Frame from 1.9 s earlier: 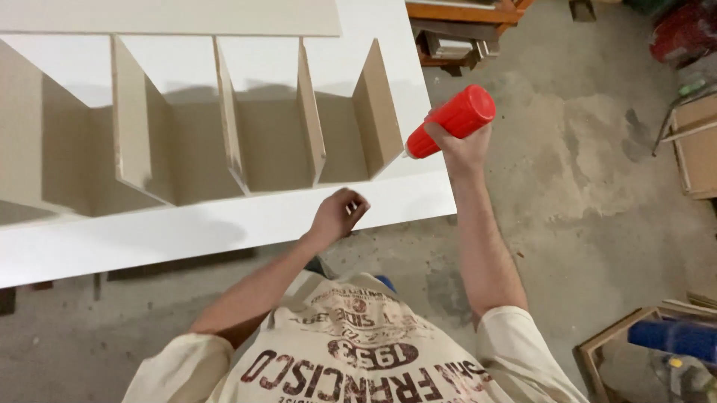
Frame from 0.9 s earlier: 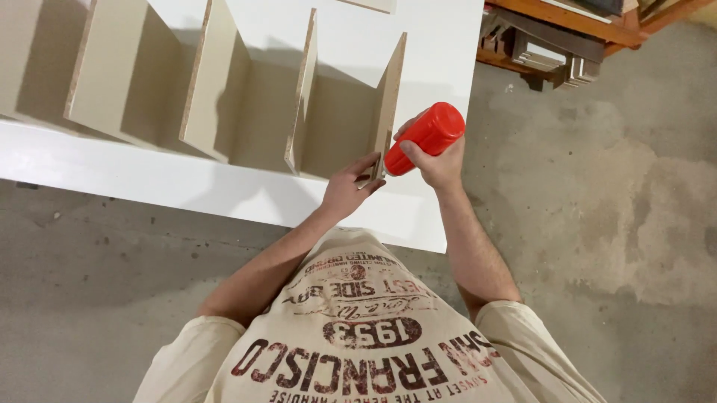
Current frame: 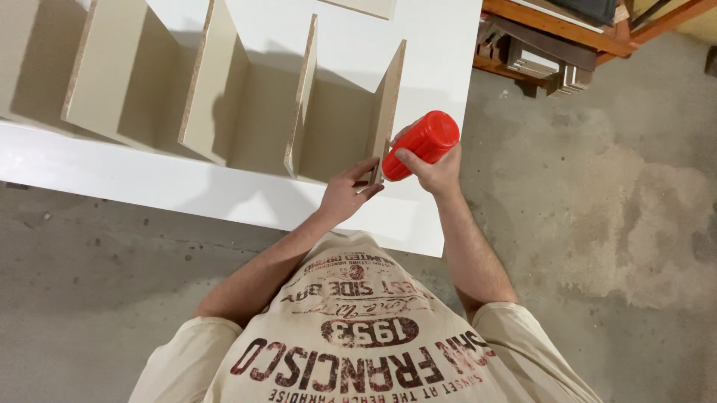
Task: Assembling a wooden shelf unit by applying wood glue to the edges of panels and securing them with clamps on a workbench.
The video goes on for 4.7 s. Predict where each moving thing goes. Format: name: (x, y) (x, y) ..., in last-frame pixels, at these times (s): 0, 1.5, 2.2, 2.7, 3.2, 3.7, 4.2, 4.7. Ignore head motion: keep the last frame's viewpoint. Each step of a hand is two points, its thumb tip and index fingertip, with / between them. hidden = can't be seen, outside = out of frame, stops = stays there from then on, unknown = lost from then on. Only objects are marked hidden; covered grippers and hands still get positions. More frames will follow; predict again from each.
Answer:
red glue bottle: (421, 144) (425, 151) (424, 145) (426, 131) (430, 114) (433, 95) (438, 76) (443, 50)
right hand: (392, 155)/(413, 129) (398, 162)/(421, 136) (399, 154)/(420, 130) (401, 139)/(424, 117) (405, 118)/(428, 98) (412, 96)/(434, 77) (420, 74)/(441, 58) (426, 43)/(448, 28)

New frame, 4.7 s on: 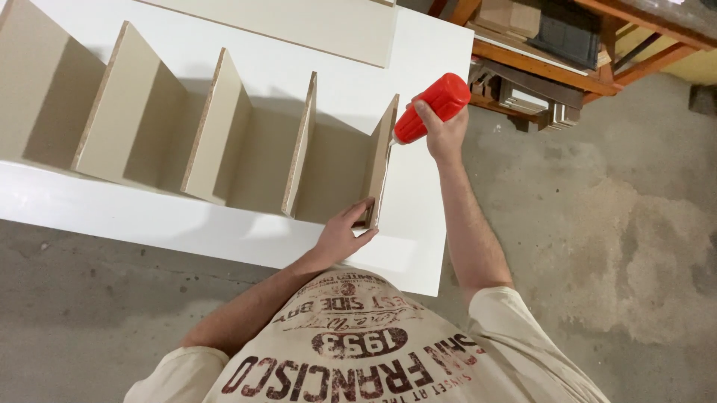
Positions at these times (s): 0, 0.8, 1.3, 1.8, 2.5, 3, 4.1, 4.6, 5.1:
red glue bottle: (432, 107) (440, 70) (444, 58) (346, 147) (312, 167) (308, 161) (323, 114) (328, 91) (328, 71)
left hand: (376, 232)/(372, 201) (379, 230)/(376, 199) (377, 231)/(373, 199) (304, 230)/(294, 227) (293, 212)/(284, 201) (292, 213)/(284, 201) (290, 214)/(281, 201) (290, 215)/(282, 200) (291, 215)/(288, 201)
right hand: (416, 102)/(437, 89) (425, 62)/(444, 54) (428, 50)/(451, 39) (321, 157)/(346, 126) (292, 178)/(308, 156) (290, 170)/(305, 150) (305, 114)/(329, 95) (310, 91)/(336, 72) (310, 65)/(331, 54)

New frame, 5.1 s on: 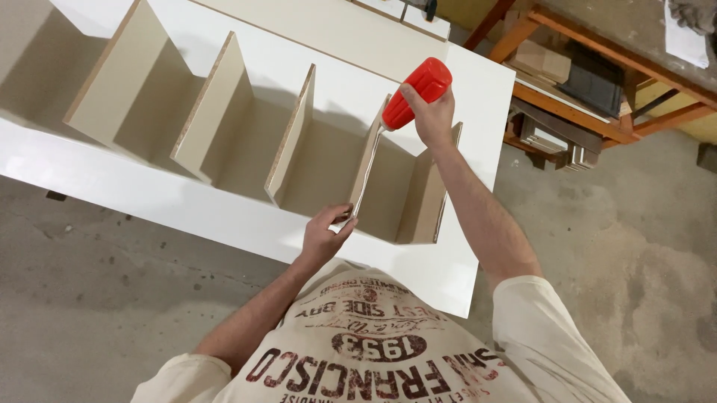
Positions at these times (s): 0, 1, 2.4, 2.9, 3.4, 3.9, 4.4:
red glue bottle: (417, 93) (425, 67) (310, 138) (304, 155) (299, 154) (303, 145) (310, 126)
left hand: (355, 221)/(352, 207) (355, 224)/(351, 209) (270, 206)/(254, 197) (272, 199)/(267, 185) stops
right hand: (403, 86)/(420, 78) (413, 58)/(428, 51) (292, 146)/(315, 122) (286, 160)/(308, 144) (281, 162)/(298, 143) (287, 151)/(307, 135) (292, 127)/(319, 114)

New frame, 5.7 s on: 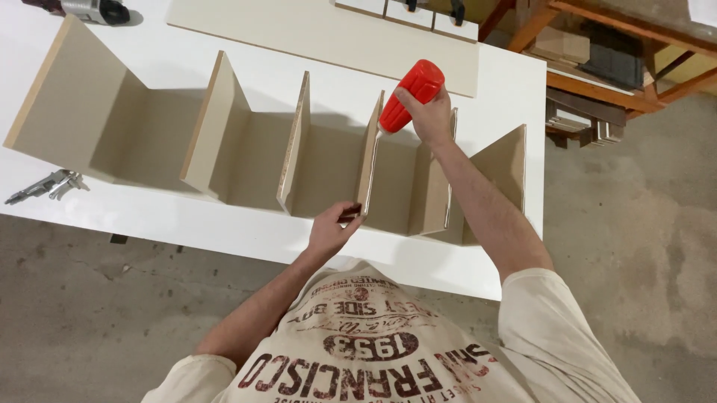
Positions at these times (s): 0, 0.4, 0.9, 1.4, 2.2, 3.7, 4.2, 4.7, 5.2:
red glue bottle: (411, 96) (415, 81) (416, 61) (418, 49) (339, 123) (305, 156) (310, 139) (315, 119) (318, 99)
left hand: (363, 219)/(356, 205) (365, 218)/(359, 208) (363, 223)/(358, 208) (363, 223)/(357, 209) (284, 202)/(267, 209) (280, 205)/(278, 185) stops
right hand: (397, 94)/(419, 80) (403, 74)/(414, 70) (405, 53)/(418, 48) (406, 42)/(421, 33) (321, 129)/(343, 106) (289, 159)/(304, 145) (292, 142)/(311, 128) (297, 118)/(318, 106) (300, 97)/(325, 84)

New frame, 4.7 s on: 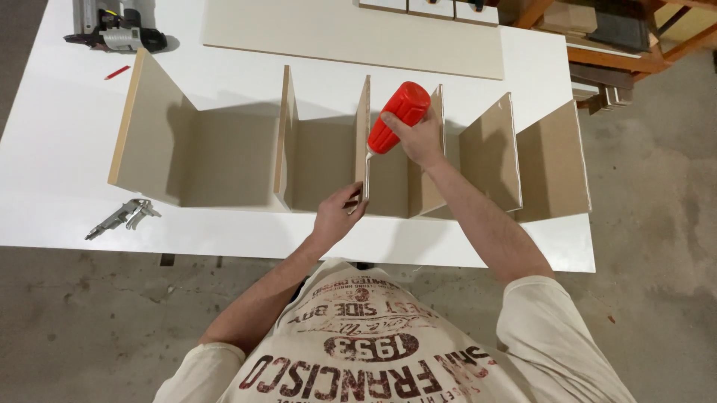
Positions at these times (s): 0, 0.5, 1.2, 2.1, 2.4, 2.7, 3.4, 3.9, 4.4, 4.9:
red glue bottle: (399, 116) (398, 97) (396, 71) (398, 37) (399, 29) (404, 11) (298, 142) (301, 150) (296, 146) (298, 127)
left hand: (365, 203)/(360, 183) (366, 203)/(360, 183) (365, 203)/(360, 183) (367, 204)/(361, 184) (366, 205)/(361, 184) (365, 206)/(357, 187) (282, 205)/(271, 179) (287, 200)/(280, 175) stops
right hand: (383, 118)/(399, 104) (383, 97)/(402, 81) (380, 69)/(400, 55) (385, 29)/(398, 25) (385, 23)/(398, 15) (391, 7)/(402, 2) (279, 149)/(297, 128) (282, 152)/(302, 135) (278, 149)/(294, 133) (278, 127)/(298, 114)

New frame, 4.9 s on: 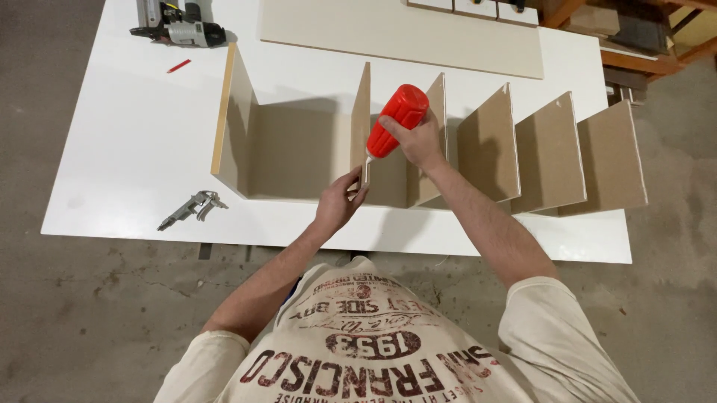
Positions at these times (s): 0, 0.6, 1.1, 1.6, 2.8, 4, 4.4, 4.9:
red glue bottle: (397, 120) (399, 93) (397, 71) (398, 48) outside (234, 123) (226, 124) (229, 105)
left hand: (365, 189)/(358, 168) (365, 190)/(358, 168) (365, 190)/(358, 168) (366, 191)/(361, 168) (363, 195)/(356, 171) (230, 180)/(218, 154) stops
right hand: (379, 120)/(396, 107) (384, 89)/(401, 79) (384, 71)/(403, 60) (386, 41)/(397, 36) outside (215, 134)/(230, 113) (203, 130)/(218, 108) (210, 109)/(224, 91)

